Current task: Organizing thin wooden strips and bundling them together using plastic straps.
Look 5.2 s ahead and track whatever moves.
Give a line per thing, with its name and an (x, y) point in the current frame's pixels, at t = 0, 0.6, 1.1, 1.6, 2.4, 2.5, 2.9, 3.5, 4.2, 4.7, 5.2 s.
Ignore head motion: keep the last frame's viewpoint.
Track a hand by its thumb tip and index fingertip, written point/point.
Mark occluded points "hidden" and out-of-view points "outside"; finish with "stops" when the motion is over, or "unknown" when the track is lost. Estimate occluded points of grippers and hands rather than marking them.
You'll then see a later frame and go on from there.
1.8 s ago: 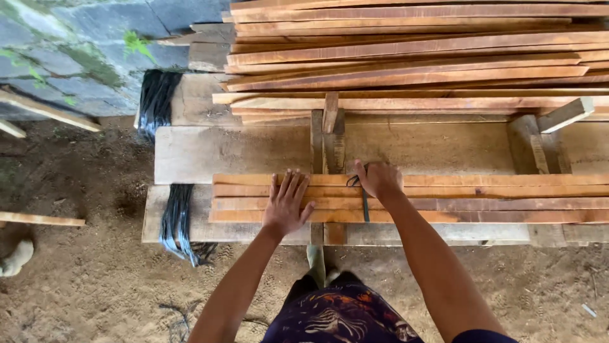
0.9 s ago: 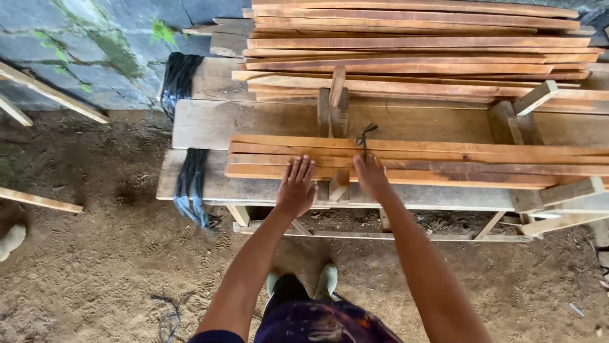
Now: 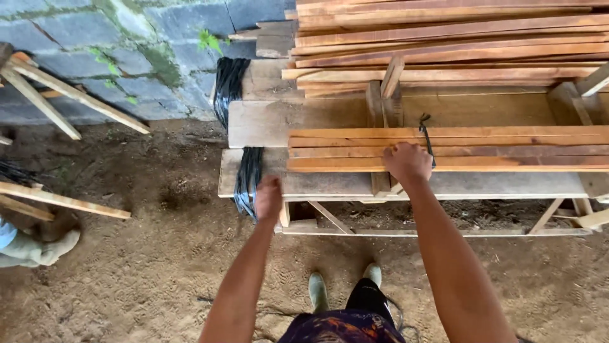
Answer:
bundle of thin wooden strips: (466, 150) (469, 151) (470, 148) (515, 157) stops
black plastic strap: hidden hidden (256, 181) (370, 187) (467, 198) (485, 186) (551, 160) (562, 118) (545, 123) (557, 126) (556, 131)
left hand: (276, 181)/(279, 181) (254, 178)/(256, 184) (262, 173)/(265, 176) (377, 196)/(374, 196) (465, 195)/(469, 193) (506, 186)/(510, 184) (541, 157)/(539, 156) (539, 128)/(529, 129) (549, 187)/(545, 142) (544, 186)/(552, 140) (545, 208)/(547, 207)
right hand: (387, 151)/(398, 154) (389, 153)/(400, 156) (388, 146)/(401, 148) (396, 197)/(387, 187) (548, 200)/(536, 196) (543, 199)/(529, 182) (564, 166)/(554, 159) (590, 123)/(581, 123) (545, 124)/(538, 132) (556, 126)/(546, 127) (555, 131)/(547, 128)

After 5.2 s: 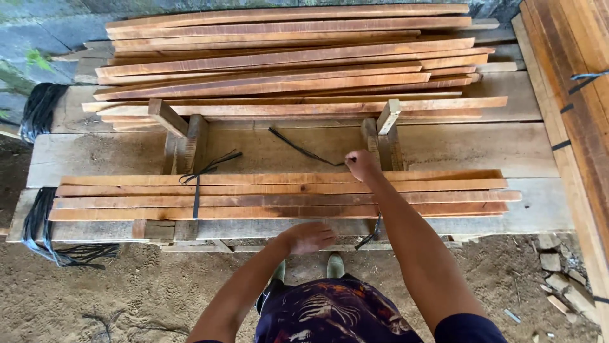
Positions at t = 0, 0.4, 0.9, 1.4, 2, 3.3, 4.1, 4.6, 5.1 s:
black plastic strap: (350, 162) (348, 165) (358, 179) (358, 199) (370, 214) (353, 170) (354, 168) (354, 172) (358, 166)
left hand: (327, 240)/(327, 239) (336, 215)/(332, 214) (342, 220)/(343, 214) (353, 231)/(360, 225) (350, 235)/(362, 226) (351, 166)/(352, 162) (360, 164)/(349, 166) (359, 167)/(355, 164) (364, 169)/(358, 163)
right hand: (347, 162)/(345, 159) (345, 166)/(342, 166) (350, 167)/(351, 171) (339, 151)/(342, 151) (364, 175)/(361, 175) (360, 154)/(357, 154) (360, 159)/(356, 154) (359, 166)/(361, 162) (367, 145)/(370, 156)

